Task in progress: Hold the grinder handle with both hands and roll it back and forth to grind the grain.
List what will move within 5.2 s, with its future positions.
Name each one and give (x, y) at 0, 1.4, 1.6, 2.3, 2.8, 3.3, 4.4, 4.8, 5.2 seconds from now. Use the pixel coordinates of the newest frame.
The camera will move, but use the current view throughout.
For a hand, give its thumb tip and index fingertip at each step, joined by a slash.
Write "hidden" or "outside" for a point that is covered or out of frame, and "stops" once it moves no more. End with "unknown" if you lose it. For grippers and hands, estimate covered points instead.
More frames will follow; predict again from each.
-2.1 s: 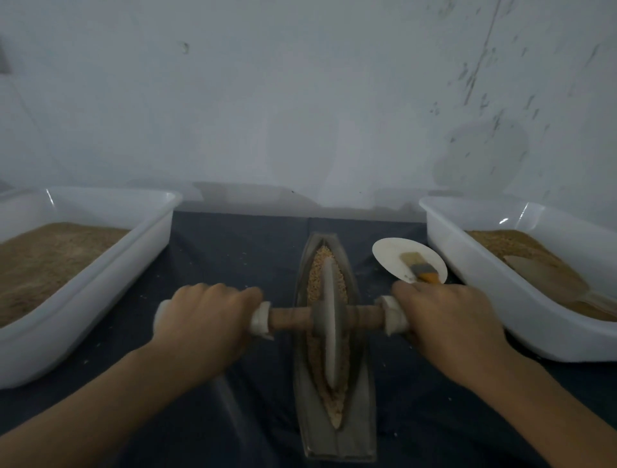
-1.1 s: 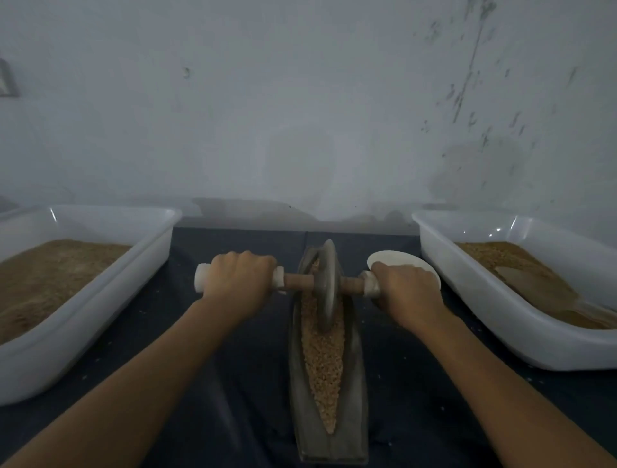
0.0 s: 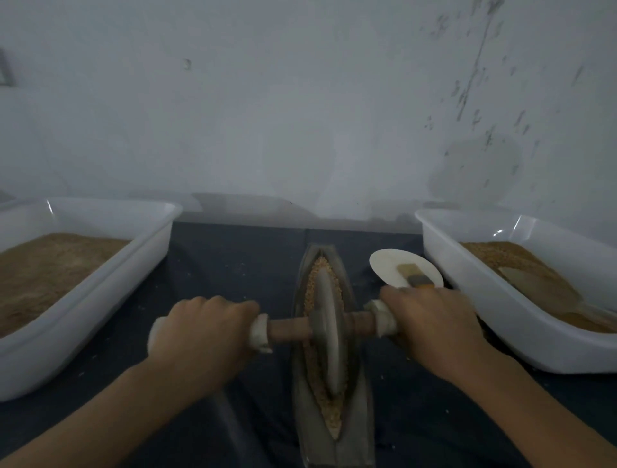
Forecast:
metal grinding wheel with wooden handle: (329, 326) (333, 316) (327, 275) (324, 280) (335, 330) (335, 321) (322, 289) (336, 335) (320, 277)
left hand: (257, 334)/(238, 325) (262, 313)/(247, 307) (269, 274)/(262, 270) (267, 279)/(259, 277) (247, 348)/(241, 330) (262, 317)/(248, 311) (281, 290)/(274, 286) (269, 330)/(260, 322) (277, 277)/(269, 274)
right hand: (399, 343)/(398, 322) (394, 337)/(395, 320) (375, 284)/(378, 274) (376, 279)/(377, 269) (407, 363)/(411, 341) (396, 350)/(401, 327) (373, 293)/(376, 282) (424, 368)/(421, 345) (382, 279)/(380, 267)

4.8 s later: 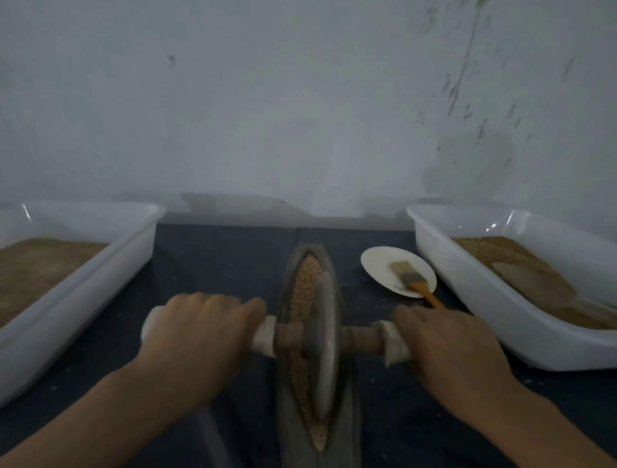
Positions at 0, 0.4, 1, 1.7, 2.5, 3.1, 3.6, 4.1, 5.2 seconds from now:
metal grinding wheel with wooden handle: (324, 339) (308, 278) (315, 286) (313, 288) (312, 286) (324, 278) (318, 338) (311, 331) (317, 287)
left hand: (253, 335)/(243, 328) (263, 279)/(255, 276) (262, 284)/(253, 280) (262, 286)/(253, 286) (262, 288)/(251, 285) (257, 273)/(257, 267) (226, 360)/(221, 344) (241, 341)/(224, 333) (261, 286)/(246, 281)
right hand: (416, 370)/(412, 347) (373, 278)/(370, 266) (368, 286)/(373, 277) (368, 286)/(369, 276) (367, 284)/(367, 272) (366, 285)/(374, 281) (420, 355)/(410, 338) (403, 341)/(395, 321) (368, 285)/(372, 278)

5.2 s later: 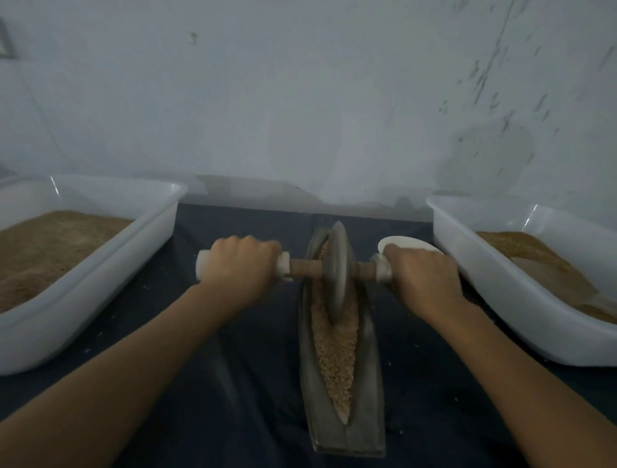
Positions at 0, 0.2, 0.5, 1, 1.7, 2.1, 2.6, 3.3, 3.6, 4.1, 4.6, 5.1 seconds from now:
metal grinding wheel with wooden handle: (336, 270) (335, 264) (350, 319) (336, 299) (337, 294) (332, 276) (346, 320) (353, 326) (337, 263) (341, 307) (340, 316) (334, 264)
left hand: (282, 267)/(268, 260) (279, 260)/(270, 256) (244, 324)/(249, 304) (273, 299)/(254, 287) (268, 294)/(252, 283) (272, 273)/(257, 269) (238, 325)/(235, 312) (243, 325)/(248, 306) (280, 257)/(272, 252) (274, 298)/(259, 290) (257, 327)/(247, 312) (281, 262)/(272, 260)
right hand: (387, 272)/(392, 265) (385, 269)/(389, 259) (418, 360)/(426, 337) (404, 313)/(409, 298) (403, 308)/(408, 293) (400, 286)/(402, 269) (425, 356)/(431, 332) (429, 377)/(435, 349) (384, 264)/(393, 263) (401, 339)/(414, 318) (411, 342)/(418, 321) (376, 269)/(387, 263)

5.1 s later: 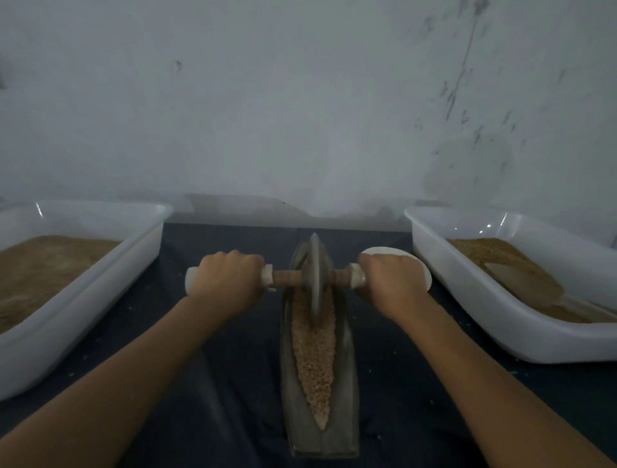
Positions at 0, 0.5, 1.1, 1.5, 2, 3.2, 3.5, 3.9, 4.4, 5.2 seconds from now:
metal grinding wheel with wooden handle: (315, 277) (320, 300) (317, 318) (318, 300) (316, 275) (319, 316) (321, 282) (319, 312) (313, 331) (325, 330)
left hand: (265, 278)/(255, 276) (262, 297)/(251, 290) (254, 320)/(238, 315) (263, 296)/(251, 290) (267, 274)/(260, 271) (256, 317)/(243, 306) (270, 274)/(265, 270) (261, 311)/(249, 301) (248, 349)/(237, 334) (240, 341)/(240, 322)
right hand: (356, 280)/(366, 274) (371, 319)/(379, 309) (380, 336)/(384, 320) (368, 316)/(375, 302) (355, 276)/(363, 268) (373, 340)/(379, 322) (354, 291)/(364, 286) (377, 335)/(381, 318) (394, 338)/(386, 327) (377, 360)/(383, 337)

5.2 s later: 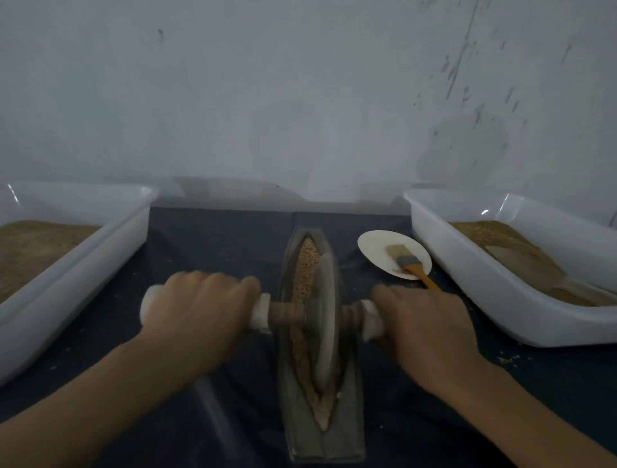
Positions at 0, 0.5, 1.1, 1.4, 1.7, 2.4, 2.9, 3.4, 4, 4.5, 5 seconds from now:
metal grinding wheel with wooden handle: (324, 317) (326, 300) (308, 281) (297, 309) (315, 265) (323, 261) (321, 267) (331, 315) (312, 324) (306, 280) (314, 257)
left hand: (234, 329)/(233, 311) (252, 293)/(251, 283) (257, 286)/(246, 282) (239, 338)/(216, 336) (262, 266)/(255, 263) (265, 247)/(263, 244) (263, 260)/(258, 256) (227, 322)/(233, 306) (231, 357)/(218, 336) (256, 286)/(239, 282) (259, 253)/(253, 249)
right hand: (378, 346)/(385, 324) (369, 329)/(381, 312) (361, 285)/(362, 273) (375, 298)/(361, 279) (350, 268)/(356, 258) (350, 271)/(362, 267) (353, 277)/(365, 270) (375, 344)/(386, 325) (405, 308)/(392, 316) (360, 281)/(358, 265) (351, 258)/(357, 249)

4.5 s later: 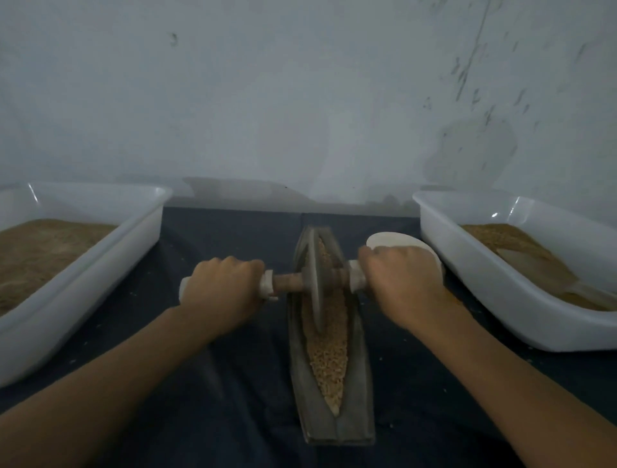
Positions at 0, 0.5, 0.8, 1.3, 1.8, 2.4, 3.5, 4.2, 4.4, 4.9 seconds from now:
metal grinding wheel with wooden handle: (316, 280) (324, 258) (342, 308) (330, 258) (337, 285) (332, 308) (325, 300) (332, 302) (346, 306) (340, 311)
left hand: (267, 285)/(250, 281) (269, 253)/(264, 249) (250, 311)/(256, 290) (272, 249)/(268, 244) (268, 277)/(267, 266) (252, 322)/(247, 305) (260, 305)/(246, 297) (261, 300)/(252, 289) (249, 305)/(255, 290) (258, 300)/(257, 287)
right hand: (370, 282)/(368, 266) (360, 259)/(367, 250) (378, 327)/(389, 317) (363, 265)/(370, 262) (372, 297)/(380, 289) (400, 346)/(395, 316) (393, 315)/(391, 298) (394, 338)/(395, 317) (383, 323)/(392, 318) (391, 356)/(397, 326)

